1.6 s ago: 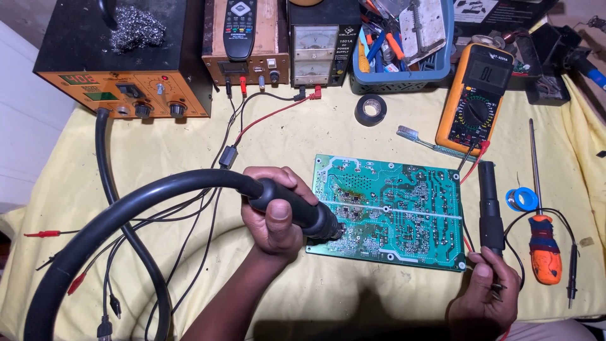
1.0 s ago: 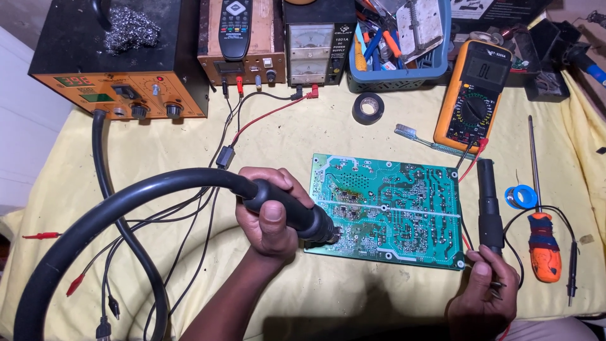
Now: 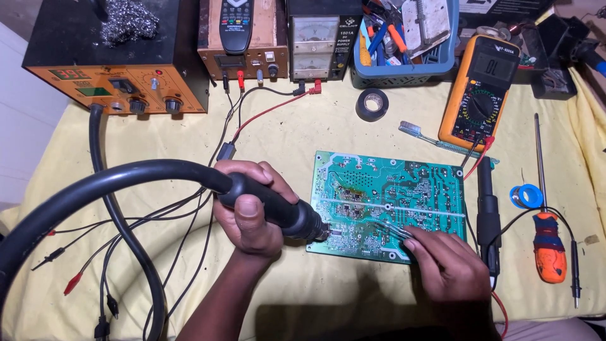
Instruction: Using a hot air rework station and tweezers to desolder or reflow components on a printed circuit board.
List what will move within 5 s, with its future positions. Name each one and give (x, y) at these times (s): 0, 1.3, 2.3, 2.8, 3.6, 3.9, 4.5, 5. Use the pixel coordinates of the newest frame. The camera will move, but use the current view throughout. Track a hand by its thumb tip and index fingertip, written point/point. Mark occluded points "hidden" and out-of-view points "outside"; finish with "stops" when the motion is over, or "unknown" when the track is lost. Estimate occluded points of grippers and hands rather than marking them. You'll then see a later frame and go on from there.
black hot air gun with hose: (273, 207) (272, 208) (279, 203) (290, 208) (287, 204) (295, 207) (285, 201) (298, 208)
curved metal tweezers: (398, 231) (378, 203) (441, 257) stops
left hand: (251, 197)/(263, 179) (254, 198)/(267, 180) (259, 193)/(268, 176) (275, 199)/(283, 181) (277, 192)/(283, 177) (280, 200)/(287, 180) (272, 187)/(280, 174) (287, 198)/(291, 181)
right hand: (411, 243)/(406, 230) (390, 209)/(388, 205) (445, 267)/(444, 256) (446, 272)/(445, 265) (449, 268)/(450, 261) (449, 270)/(448, 261) stops

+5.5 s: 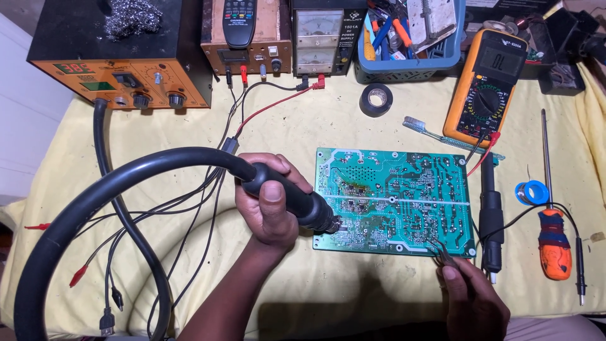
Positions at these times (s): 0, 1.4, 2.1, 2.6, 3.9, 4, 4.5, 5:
black hot air gun with hose: (289, 197) (281, 196) (286, 198) (301, 202) (281, 197) (280, 197) (272, 195) (270, 195)
curved metal tweezers: (444, 256) (444, 258) (441, 259) (439, 260) (432, 268) (431, 267) (423, 242) (431, 223)
green printed circuit board: (392, 201) (392, 201) (392, 201) (392, 201) (392, 201) (396, 201) (393, 177) (399, 163)
left hand: (275, 183)/(281, 169) (261, 183)/(273, 167) (267, 185)/(278, 169) (284, 192)/(291, 174) (249, 187)/(262, 169) (246, 186)/(262, 168) (234, 186)/(252, 167) (230, 186)/(249, 166)
right hand: (450, 269)/(449, 257) (449, 270)/(447, 259) (448, 270)/(441, 259) (444, 271)/(442, 259) (411, 262)/(396, 260) (409, 259)/(394, 259) (404, 232)/(390, 230) (411, 211)/(400, 214)

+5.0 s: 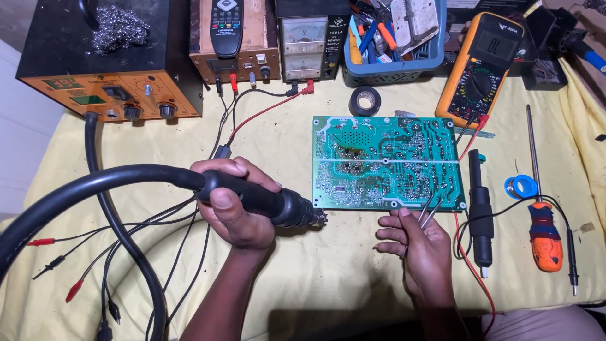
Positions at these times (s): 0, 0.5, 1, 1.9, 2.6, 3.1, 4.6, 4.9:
black hot air gun with hose: (260, 199) (278, 160) (292, 153) (309, 156) (295, 155) (304, 159) (288, 156) (285, 155)
curved metal tweezers: (423, 220) (455, 249) (457, 247) (456, 246) (457, 247) (459, 249) outside outside
left hand: (220, 192)/(240, 172) (250, 140)/(261, 126) (273, 128)/(278, 121) (299, 135)/(300, 127) (281, 132)/(283, 125) (294, 139)/(294, 129) (274, 144)/(277, 134) (271, 143)/(275, 132)
right hand: (404, 210)/(394, 213) (435, 242)/(426, 235) (435, 239)/(426, 234) (434, 239)/(426, 234) (434, 239)/(426, 233) (436, 239)/(427, 233) outside outside

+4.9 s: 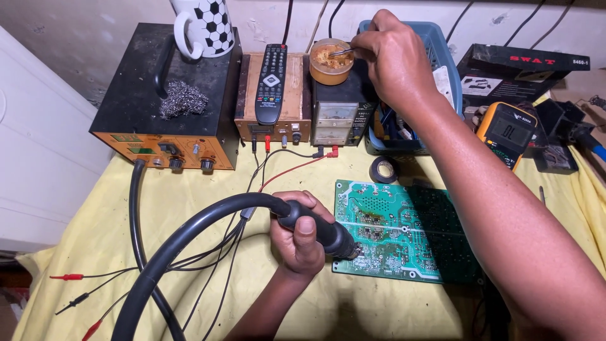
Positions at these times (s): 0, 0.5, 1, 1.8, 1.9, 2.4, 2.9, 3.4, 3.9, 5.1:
black hot air gun with hose: (317, 228) (317, 228) (312, 226) (287, 216) (288, 216) (293, 218) (300, 222) (304, 225) (306, 226) (310, 227)
curved metal tweezers: (345, 51) (349, 49) (425, 147) (380, 257) (378, 257) (377, 257) (378, 259) (382, 261) (385, 264) (386, 265)
left hand: (308, 218)/(308, 203) (307, 218)/(307, 205) (297, 214)/(299, 201) (263, 201)/(270, 189) (265, 201)/(271, 190) (270, 202)/(276, 192) (278, 205)/(284, 194) (283, 208)/(289, 196) (289, 209)/(294, 197) (293, 210)/(297, 198)
right hand: (359, 47)/(351, 44) (359, 48)/(358, 41) (433, 152)/(427, 142) (397, 268)/(392, 254) (396, 268)/(392, 254) (395, 268)/(390, 255) (396, 270)/(392, 257) (397, 274)/(392, 260) (393, 277)/(391, 261) (393, 279)/(391, 263)

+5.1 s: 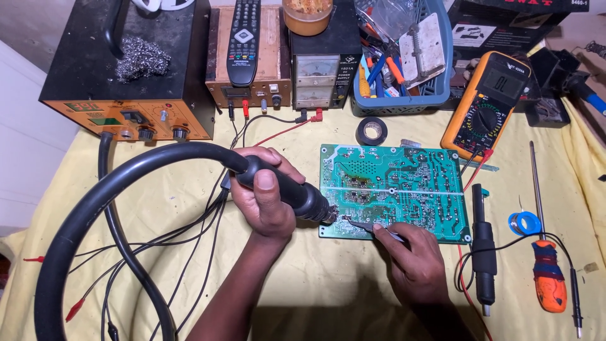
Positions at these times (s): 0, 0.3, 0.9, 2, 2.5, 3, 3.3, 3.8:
black hot air gun with hose: (287, 190) (287, 191) (286, 190) (285, 189) (285, 189) (291, 189) (311, 189) (315, 187)
curved metal tweezers: (373, 228) (376, 229) (378, 230) (376, 232) (373, 232) (405, 248) (410, 271) (413, 270)
left hand: (266, 172)/(272, 161) (267, 173)/(273, 162) (265, 173)/(270, 162) (264, 173)/(269, 161) (263, 172)/(270, 160) (270, 171)/(276, 159) (292, 173)/(295, 161) (300, 169)/(301, 158)
right hand: (380, 241)/(377, 226) (382, 241)/(380, 226) (383, 243)/(383, 227) (383, 243)/(382, 229) (381, 242)/(379, 229) (418, 259)/(423, 250) (421, 290)/(428, 273) (424, 286)/(429, 273)

